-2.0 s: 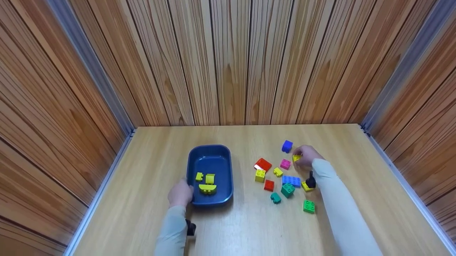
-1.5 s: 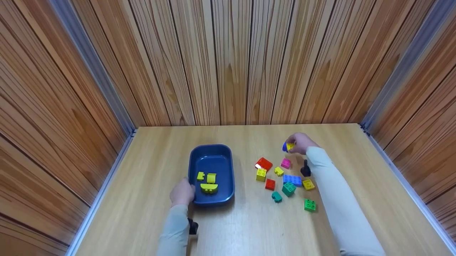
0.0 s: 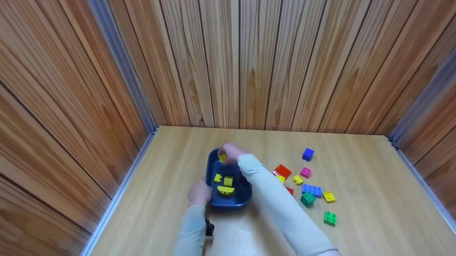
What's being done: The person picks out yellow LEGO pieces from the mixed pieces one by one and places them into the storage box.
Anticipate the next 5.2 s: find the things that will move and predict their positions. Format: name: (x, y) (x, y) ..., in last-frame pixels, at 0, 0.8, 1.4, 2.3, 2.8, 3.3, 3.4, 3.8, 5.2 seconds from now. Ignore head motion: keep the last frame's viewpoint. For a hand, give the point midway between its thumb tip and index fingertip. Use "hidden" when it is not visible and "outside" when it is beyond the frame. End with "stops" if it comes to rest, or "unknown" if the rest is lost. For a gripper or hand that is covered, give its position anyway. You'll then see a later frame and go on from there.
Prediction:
small yellow square LEGO brick: (222, 158) (221, 168) (222, 170) stops
right hand: (224, 160) (224, 169) (225, 171) (243, 154) (263, 161) (270, 176) (272, 178) (276, 181) (280, 183)

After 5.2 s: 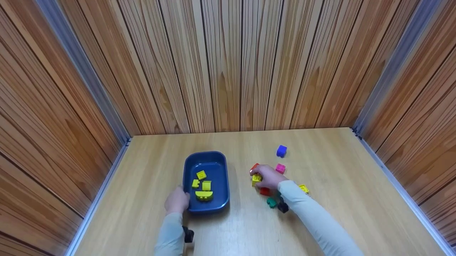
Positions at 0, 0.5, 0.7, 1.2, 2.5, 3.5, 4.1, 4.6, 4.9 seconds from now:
tall yellow square LEGO brick: (256, 180) (256, 177) (256, 175) (250, 166) (208, 165) (207, 173) stops
right hand: (256, 181) (256, 178) (255, 176) (249, 167) (208, 167) (210, 173) (210, 169) (218, 159) (246, 157)

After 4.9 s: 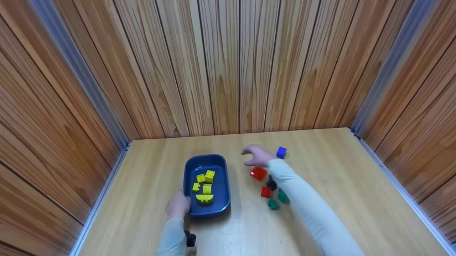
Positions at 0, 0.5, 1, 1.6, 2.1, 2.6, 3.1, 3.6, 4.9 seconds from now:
flat yellow square LEGO brick: (303, 190) (303, 190) (303, 190) (303, 190) (303, 190) (303, 190) (303, 190) (303, 184) (215, 175)
right hand: (246, 159) (277, 164) (292, 170) (311, 180) (309, 189) (303, 192) (303, 192) (303, 186) (215, 178)

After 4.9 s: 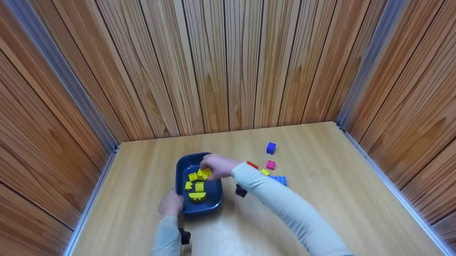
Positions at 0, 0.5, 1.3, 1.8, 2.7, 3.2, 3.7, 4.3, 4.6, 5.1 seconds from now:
flat yellow square LEGO brick: (207, 173) (192, 189) (190, 207) stops
right hand: (207, 176) (193, 192) (192, 205) (193, 202) (224, 166) (247, 165) (259, 170) (264, 174) stops

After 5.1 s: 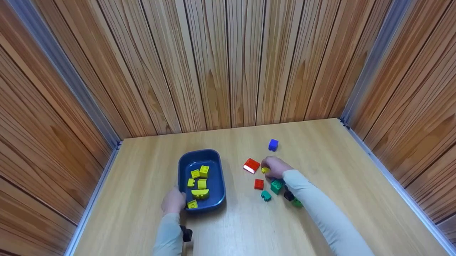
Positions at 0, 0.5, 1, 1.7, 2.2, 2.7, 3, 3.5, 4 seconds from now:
small narrow yellow LEGO piece: (265, 170) (263, 167) (243, 156) (207, 165) (208, 176) (208, 183) (210, 185) stops
right hand: (265, 171) (263, 169) (244, 158) (208, 168) (210, 178) (211, 185) (212, 188) (210, 184) (213, 178)

